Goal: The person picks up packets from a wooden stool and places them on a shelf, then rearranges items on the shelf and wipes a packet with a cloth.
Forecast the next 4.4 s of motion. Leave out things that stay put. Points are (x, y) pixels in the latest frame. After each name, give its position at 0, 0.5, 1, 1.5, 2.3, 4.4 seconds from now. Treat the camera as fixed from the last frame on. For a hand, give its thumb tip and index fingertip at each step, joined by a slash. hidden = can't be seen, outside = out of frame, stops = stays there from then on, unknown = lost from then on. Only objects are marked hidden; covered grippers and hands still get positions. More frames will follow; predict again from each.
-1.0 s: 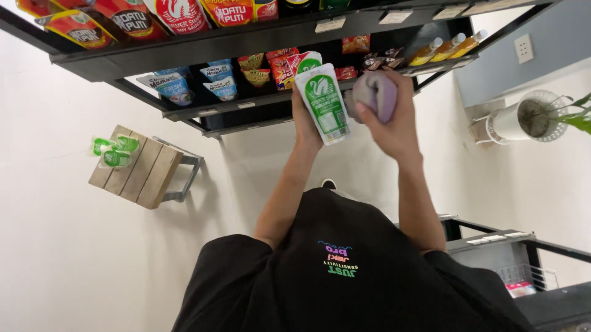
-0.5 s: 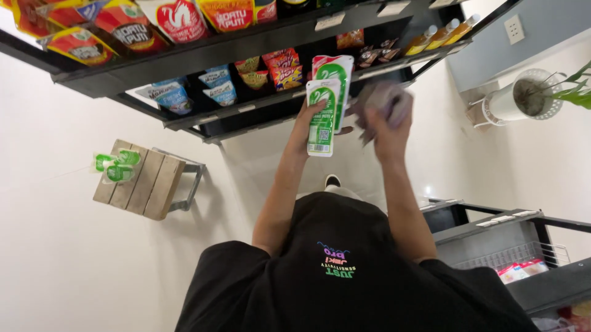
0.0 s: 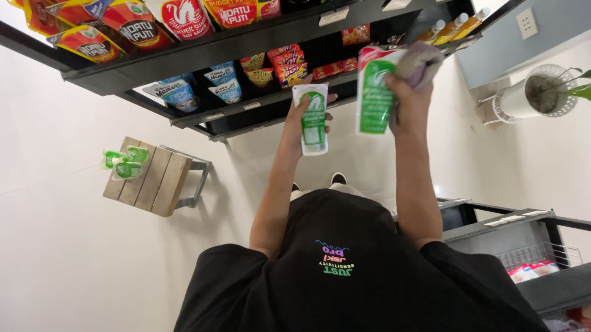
purple-grey cloth: (417, 66) (327, 112) (394, 82) (359, 104) (377, 88) (358, 63)
small white and green pouch: (313, 119) (323, 117) (333, 115) (328, 114) (322, 113) (336, 95)
green pouch with red top corner: (376, 92) (335, 86) (357, 98) (342, 96) (335, 131) outside
left hand: (311, 98)/(317, 77) (321, 99)/(342, 93) (350, 78)/(354, 75) (334, 82)/(347, 80) (326, 99)/(338, 96) (313, 70)/(329, 69)
right hand: (388, 79)/(412, 52) (323, 128)/(334, 94) (396, 85)/(392, 64) (353, 112)/(369, 84) (390, 76)/(402, 62) outside

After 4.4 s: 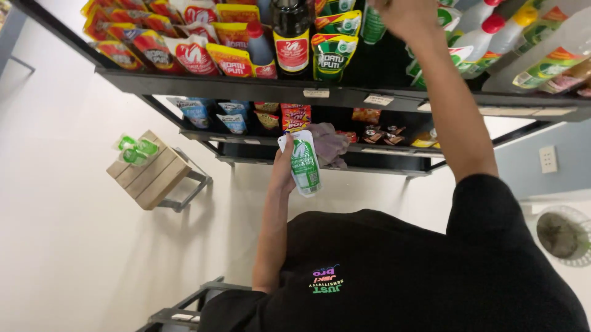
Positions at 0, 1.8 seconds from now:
purple-grey cloth: (328, 145) (282, 205)
small white and green pouch: (303, 163) (289, 224)
left hand: (288, 138)/(304, 141) (252, 199)/(266, 199)
right hand: (370, 20)/(385, 14) (382, 7)/outside

